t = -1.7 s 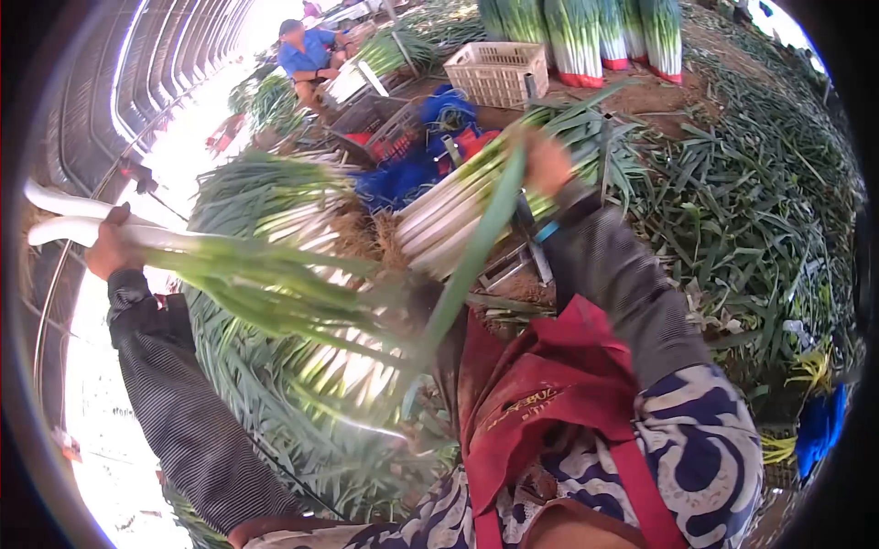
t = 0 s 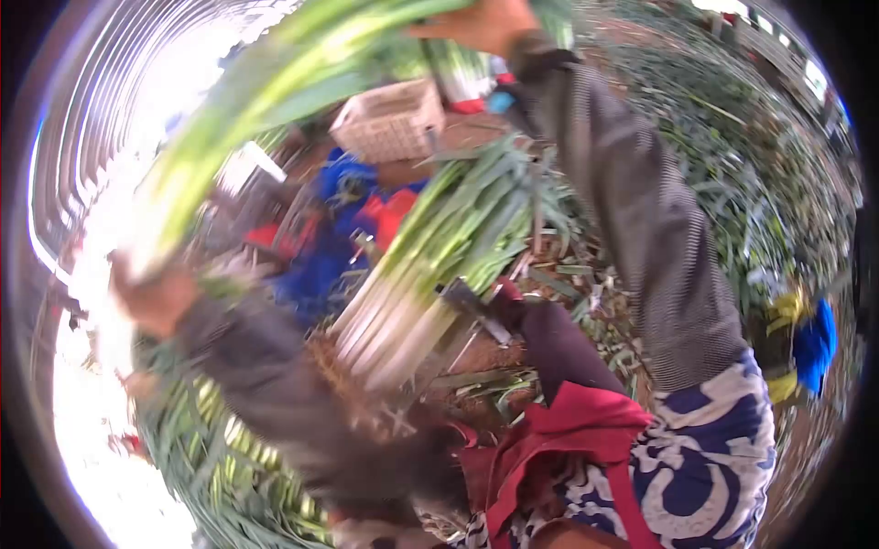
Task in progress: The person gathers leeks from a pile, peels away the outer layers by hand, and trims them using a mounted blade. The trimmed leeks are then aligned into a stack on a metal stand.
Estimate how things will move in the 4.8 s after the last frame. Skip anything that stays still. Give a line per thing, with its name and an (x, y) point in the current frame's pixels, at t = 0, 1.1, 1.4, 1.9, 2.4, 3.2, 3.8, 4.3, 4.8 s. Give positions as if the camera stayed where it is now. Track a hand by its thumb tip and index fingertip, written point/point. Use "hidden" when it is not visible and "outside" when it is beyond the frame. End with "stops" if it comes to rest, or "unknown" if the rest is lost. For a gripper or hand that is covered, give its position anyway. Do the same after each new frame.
bunch of leeks: (247, 96) (389, 282) (392, 299) (393, 292) (379, 285) (399, 306) (407, 296) (389, 296) (361, 279)
left hand: (121, 229)/(105, 231) (356, 359)/(357, 354) (372, 367)/(372, 366) (378, 356)/(372, 353) (372, 337)/(357, 327) (390, 366)/(381, 358) (398, 382)/(387, 377) (348, 350)/(336, 337) (328, 347)/(320, 336)
right hand: (420, 15)/outside (434, 250)/(417, 239) (449, 259)/(440, 252) (448, 263)/(439, 257) (402, 238)/(386, 234) (470, 256)/(448, 248) (471, 272)/(444, 261) (430, 250)/(421, 246) (391, 211)/(379, 205)

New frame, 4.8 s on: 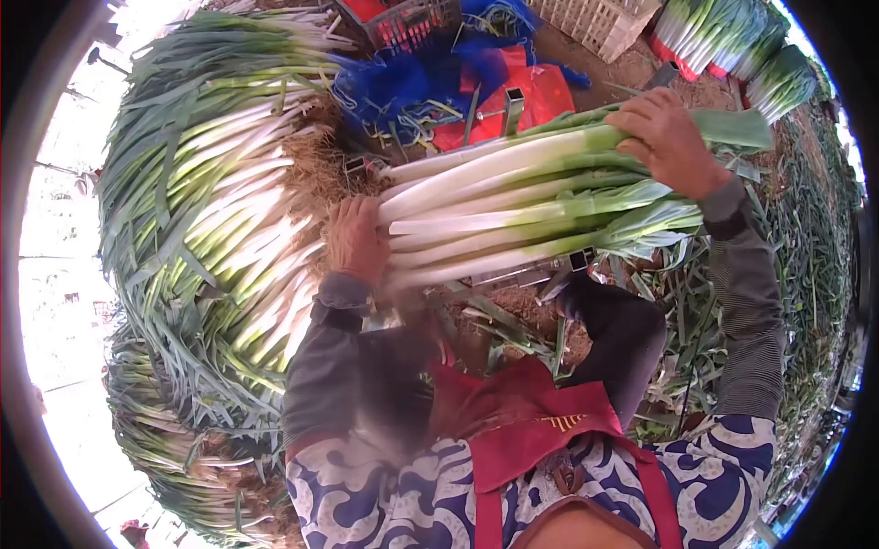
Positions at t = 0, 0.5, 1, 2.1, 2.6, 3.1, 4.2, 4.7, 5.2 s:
bunch of leeks: (508, 185) (512, 232) (517, 227) (500, 222) hidden hidden hidden hidden hidden
left hand: (384, 223)/(381, 203) (435, 283)/(430, 267) (451, 282)/(448, 267) (404, 254)/(406, 233) (396, 169)/(399, 152) (399, 174)/(399, 164) (405, 174)/(404, 167) (419, 225)/(410, 207) (405, 215)/(403, 188)
right hand: (628, 149)/(619, 124) (611, 249)/(605, 217) (613, 251)/(597, 217) (586, 216)/(569, 201) (581, 121)/(566, 106) (566, 127)/(551, 115) (547, 139)/(541, 121) (595, 237)/(591, 211) (590, 158)/(589, 135)

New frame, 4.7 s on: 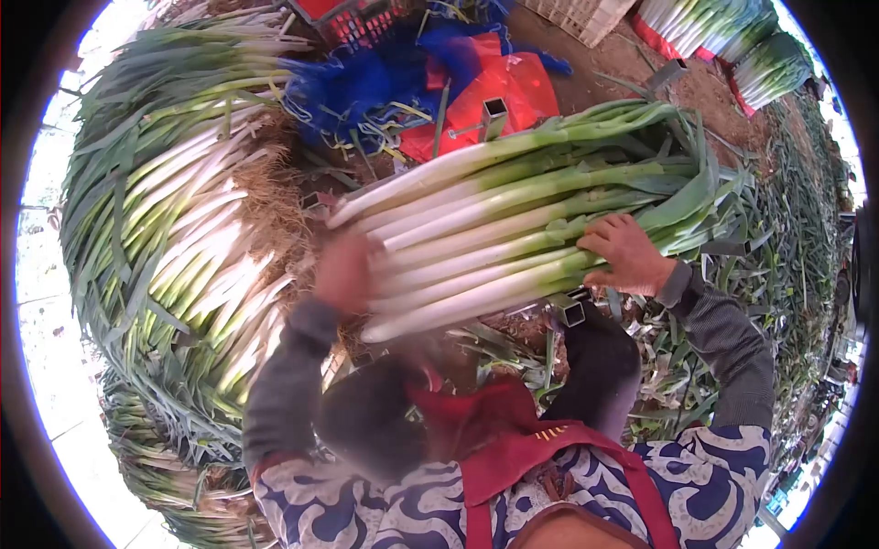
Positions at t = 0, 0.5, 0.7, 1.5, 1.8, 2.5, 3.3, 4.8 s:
single leek: (265, 422) (265, 422) (265, 422) (265, 422) (265, 422) (265, 422) (258, 417) (676, 537)
left hand: (388, 273)/(377, 251) (372, 266)/(365, 234) (361, 230)/(349, 193) (313, 268)/(288, 238) (306, 369)/(291, 354) (278, 340)/(266, 329) (286, 419)/(285, 428) (592, 520)/(599, 493)
right hand: (592, 277)/(588, 248) (592, 193)/(592, 166) (545, 170)/(538, 123) (554, 166)/(534, 122) (540, 210)/(528, 169) (531, 286)/(533, 270) (531, 281)/(536, 273) (760, 517)/(760, 496)

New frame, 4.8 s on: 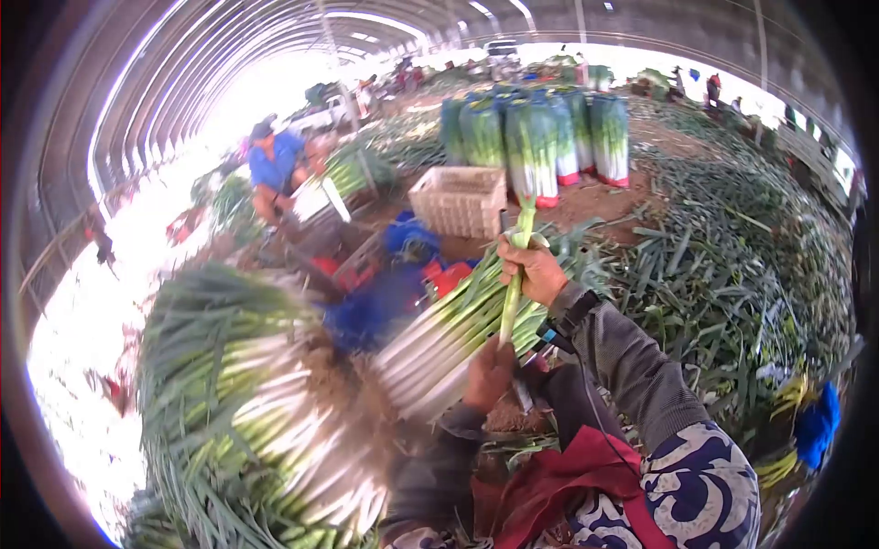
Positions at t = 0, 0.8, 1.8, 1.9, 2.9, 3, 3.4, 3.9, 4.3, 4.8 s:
single leek: (512, 291) (625, 310) (461, 336) (450, 330) (425, 337) (424, 338) hidden hidden hidden hidden
bunch of leeks: hidden hidden hidden hidden hidden hidden (337, 510) (337, 510) (337, 511) (344, 477)
left hand: (506, 345)/(507, 341) (585, 348)/(584, 360) (403, 390)/(402, 393) (395, 386)/(396, 387) (373, 368)/(374, 364) (357, 383)/(355, 370) (399, 530)/(388, 527) (350, 491)/(338, 482) (361, 494)/(354, 489) (356, 437)/(347, 420)
right hand: (507, 243)/(502, 245) (721, 257)/(712, 258) (521, 303)/(511, 293) (511, 295)/(501, 286) (473, 304)/(467, 301) (465, 301)/(459, 296) (471, 337)/(474, 334) (466, 341)/(471, 338) (465, 342)/(470, 338) (382, 361)/(363, 348)

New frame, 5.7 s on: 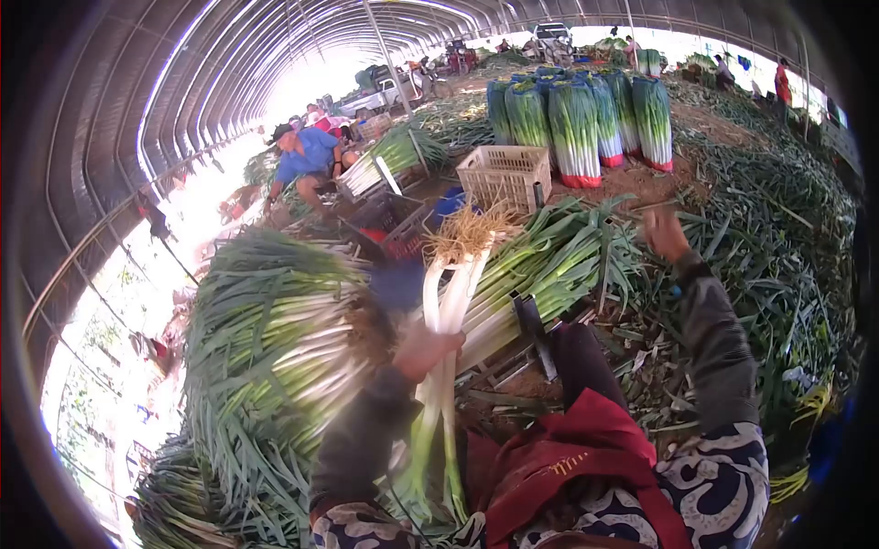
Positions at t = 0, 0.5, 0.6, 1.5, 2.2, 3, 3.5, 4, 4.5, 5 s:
bunch of leeks: (437, 377) (459, 374) (447, 370) (245, 279) (348, 260) (392, 273) (398, 247) (364, 256) (371, 258) (349, 247)
left hand: (462, 337)/(459, 335) (486, 323)/(484, 325) (479, 310)/(479, 314) (188, 154)/(188, 156) (283, 100)/(305, 78) (316, 74)/(323, 70) (293, 69)/(300, 62) (278, 133)/(268, 99) (291, 126)/(276, 102) (251, 100)/(251, 105)
right hand: (644, 225)/(646, 212) (494, 266)/(482, 272) (477, 266)/(468, 273) (398, 291)/(400, 296) (386, 257)/(376, 232) (600, 261)/(602, 256) (466, 324)/(479, 319) (640, 256)/(639, 254) (497, 310)/(491, 301) (643, 235)/(641, 220)

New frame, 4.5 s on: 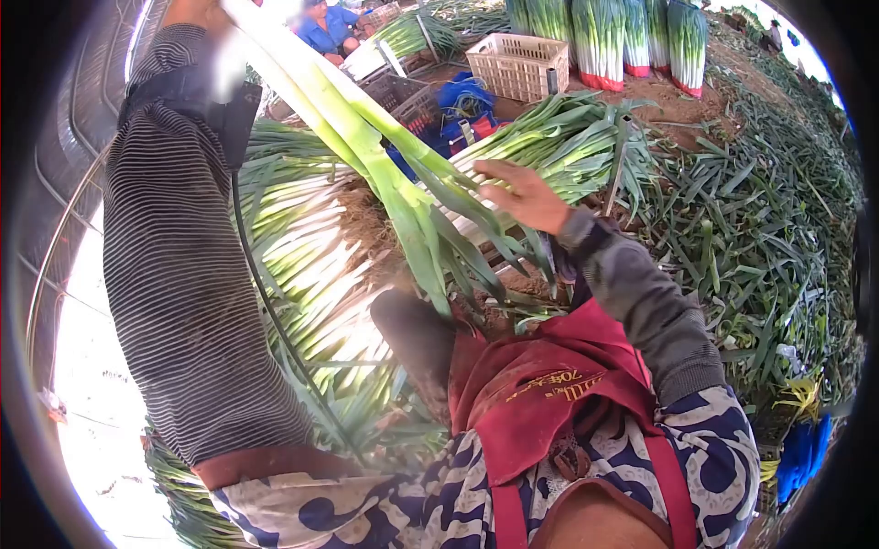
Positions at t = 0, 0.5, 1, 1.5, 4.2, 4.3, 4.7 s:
bunch of leeks: (343, 121) (328, 117) (327, 111) (337, 122) (370, 16) (412, 54) (484, 181)
left hand: outside outside outside outside (297, 31)/(282, 30) (328, 81)/(338, 70) (425, 209)/(435, 206)
right hand: (490, 184)/(484, 173) (667, 136)/(665, 119) (523, 224)/(524, 220) (509, 235)/(521, 227) outside (525, 10)/outside (538, 159)/(514, 140)

